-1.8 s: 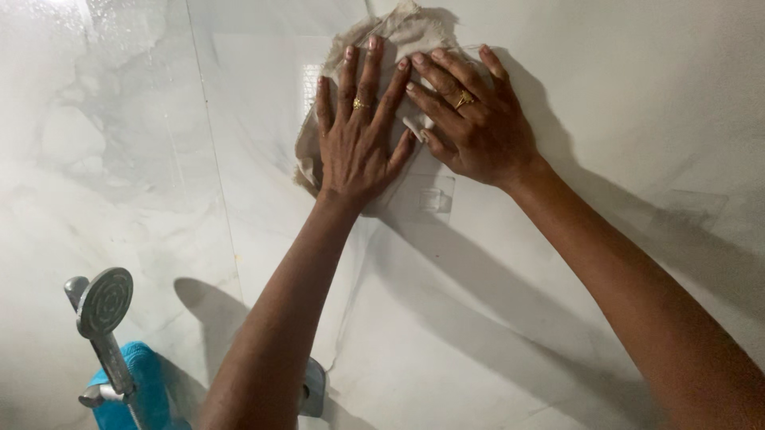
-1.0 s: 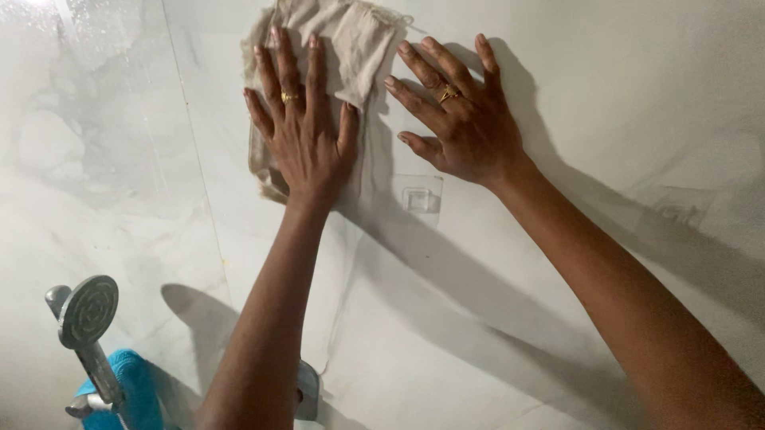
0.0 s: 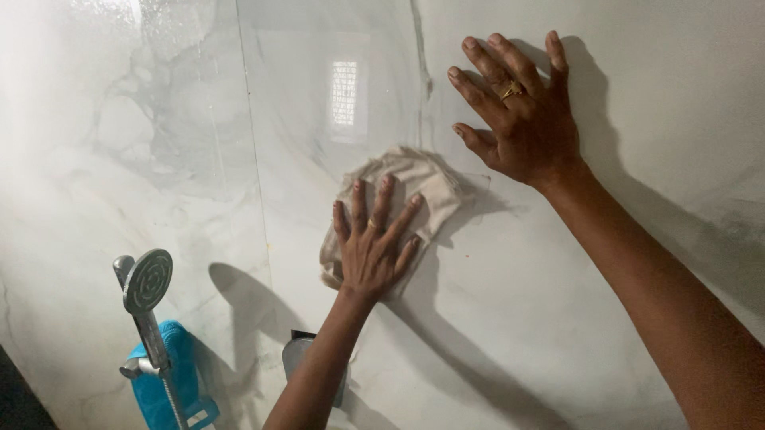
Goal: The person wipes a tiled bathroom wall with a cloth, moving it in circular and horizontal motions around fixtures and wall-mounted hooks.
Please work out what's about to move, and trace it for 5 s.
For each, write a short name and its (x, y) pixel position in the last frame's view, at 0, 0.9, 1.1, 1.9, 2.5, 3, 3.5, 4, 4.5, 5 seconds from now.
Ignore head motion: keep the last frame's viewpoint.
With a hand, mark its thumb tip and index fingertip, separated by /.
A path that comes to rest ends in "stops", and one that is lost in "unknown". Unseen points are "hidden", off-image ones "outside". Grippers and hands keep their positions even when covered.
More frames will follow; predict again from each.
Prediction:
beige cleaning cloth: (390, 221) (430, 50) (427, 50) (497, 170) (582, 125) (697, 22) (728, 121) (756, 163) outside outside
left hand: (419, 237)/(416, 197) (435, 74)/outside (411, 81)/(411, 14) (493, 213)/(489, 165) (581, 179)/(592, 113) (682, 85)/outside (715, 183)/(757, 103) (727, 223)/outside outside outside
right hand: (454, 126)/(457, 79) (455, 67)/(441, 25) (427, 76)/(422, 9) (500, 199)/(500, 145) (583, 143)/(607, 84) (697, 41)/outside (718, 143)/outside (737, 200)/outside outside outside

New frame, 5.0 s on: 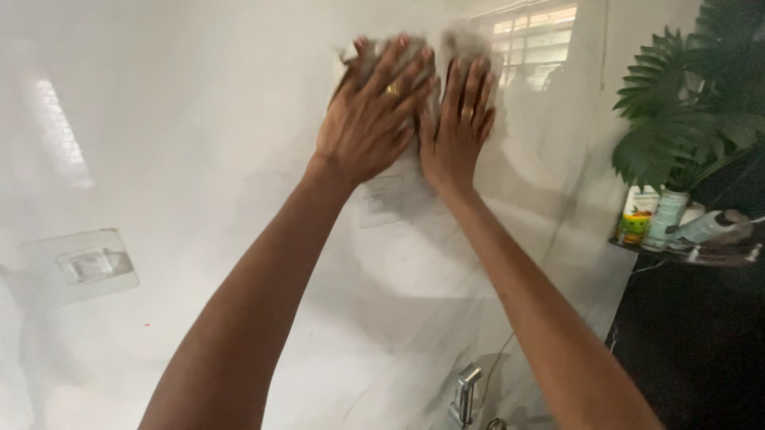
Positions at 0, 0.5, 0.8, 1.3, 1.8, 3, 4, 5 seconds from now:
beige cleaning cloth: (421, 86) (443, 140) (448, 61) (465, 90) (469, 167) (507, 82) (523, 166) (488, 177)
left hand: (414, 126)/(434, 76) (435, 173)/(456, 138) (448, 106)/(465, 54) (466, 120)/(488, 75) (463, 194)/(487, 163) (505, 107)/(526, 68) (514, 186)/(539, 158) (480, 196)/(507, 165)
right hand: (423, 107)/(458, 66) (435, 159)/(477, 131) (456, 84)/(490, 43) (471, 104)/(504, 72) (471, 184)/(503, 161) (511, 94)/(546, 68) (520, 178)/(551, 163) (485, 185)/(518, 164)

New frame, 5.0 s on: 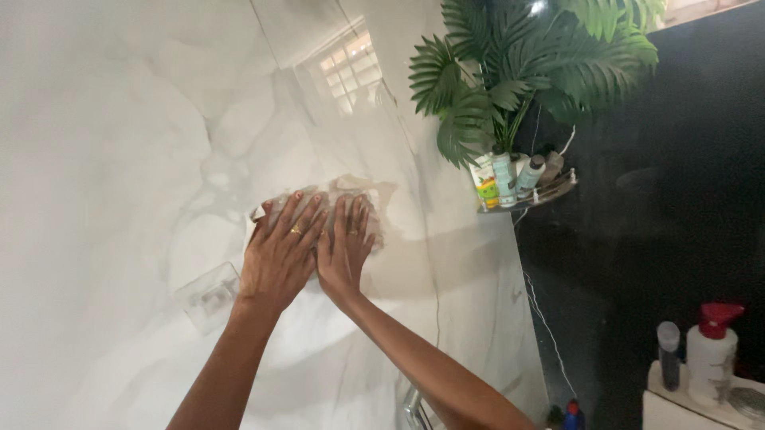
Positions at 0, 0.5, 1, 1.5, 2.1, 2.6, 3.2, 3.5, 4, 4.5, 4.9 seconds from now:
beige cleaning cloth: (317, 225) (300, 151) (313, 112) (349, 141) (392, 206) (398, 263) (370, 328) (348, 368) outside (278, 406) (240, 346)
left hand: (313, 247)/(323, 209) (301, 174)/(304, 137) (316, 136)/(317, 102) (350, 163)/(354, 130) (388, 224)/(395, 195) (391, 281)/(401, 253) (358, 352)/(373, 318) (333, 402)/(352, 361) outside/(317, 428) outside/(278, 409) (242, 386)/(243, 338)
right hand: (322, 230)/(343, 199) (309, 156)/(322, 121) (321, 119)/(333, 85) (356, 148)/(370, 121) (391, 214)/(409, 192) (398, 270)/(416, 253) (367, 337)/(391, 316) (348, 380)/(373, 354) outside/(335, 407) (284, 416)/(296, 373) (245, 350)/(268, 297)

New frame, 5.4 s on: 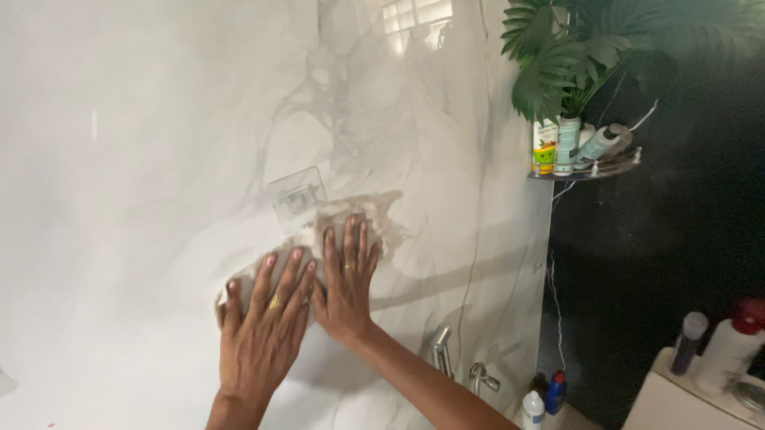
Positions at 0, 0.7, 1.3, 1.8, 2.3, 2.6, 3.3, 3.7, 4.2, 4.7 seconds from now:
beige cleaning cloth: (305, 269) (279, 340) (277, 340) (280, 342) (206, 296) (186, 286) (284, 379) (293, 384) (315, 326) (357, 358)
left hand: (304, 307)/(310, 263) (282, 379)/(281, 340) (283, 380)/(282, 342) (283, 390)/(280, 350) (233, 351)/(206, 306) (218, 337)/(183, 291) (291, 425)/(281, 387) (301, 429)/(296, 390) (320, 360)/(318, 317) (348, 389)/(368, 350)
right hand: (311, 276)/(331, 230) (283, 359)/(292, 308) (282, 362)/(290, 311) (284, 360)/(289, 313) (210, 318)/(192, 270) (188, 308)/(167, 255) (295, 400)/(279, 364) (313, 398)/(296, 361) (327, 329)/(332, 286) (369, 367)/(386, 334)

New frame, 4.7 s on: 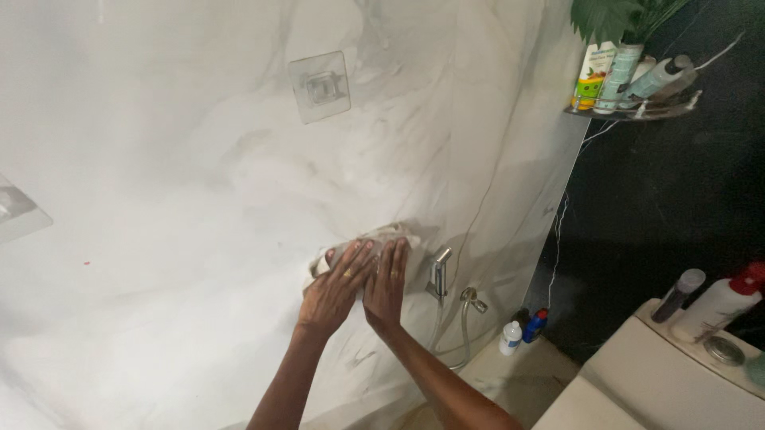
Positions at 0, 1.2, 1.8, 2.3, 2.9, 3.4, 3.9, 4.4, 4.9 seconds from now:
beige cleaning cloth: (361, 259) (379, 299) (368, 315) (360, 326) (343, 348) (298, 365) (262, 375) (171, 376) (126, 417)
left hand: (350, 283)/(373, 253) (353, 318)/(381, 297) (341, 334)/(370, 311) (334, 346)/(361, 318) (325, 377)/(340, 352) (299, 396)/(298, 363) (290, 391)/(262, 369) (217, 380)/(162, 382) (185, 400)/(124, 417)
right hand: (372, 269)/(391, 242) (378, 312)/(401, 287) (364, 323)/(392, 302) (361, 333)/(383, 311) (340, 342)/(342, 335) (318, 350)/(321, 355) (286, 357)/(291, 349) (191, 397)/(161, 381) outside

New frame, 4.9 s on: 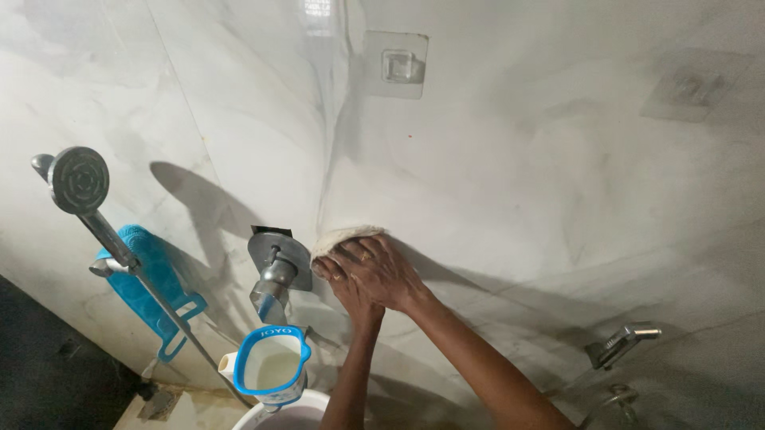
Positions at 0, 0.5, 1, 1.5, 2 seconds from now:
beige cleaning cloth: (348, 247) (340, 256) (352, 159) (355, 152) (441, 113)
left hand: (375, 265)/(343, 247) (366, 282)/(340, 264) (368, 199)/(351, 159) (351, 180)/(317, 147) (413, 173)/(422, 129)
right hand: (350, 275)/(337, 253) (358, 272)/(343, 257) (387, 181)/(391, 158) (350, 178)/(357, 131) (473, 129)/(479, 86)

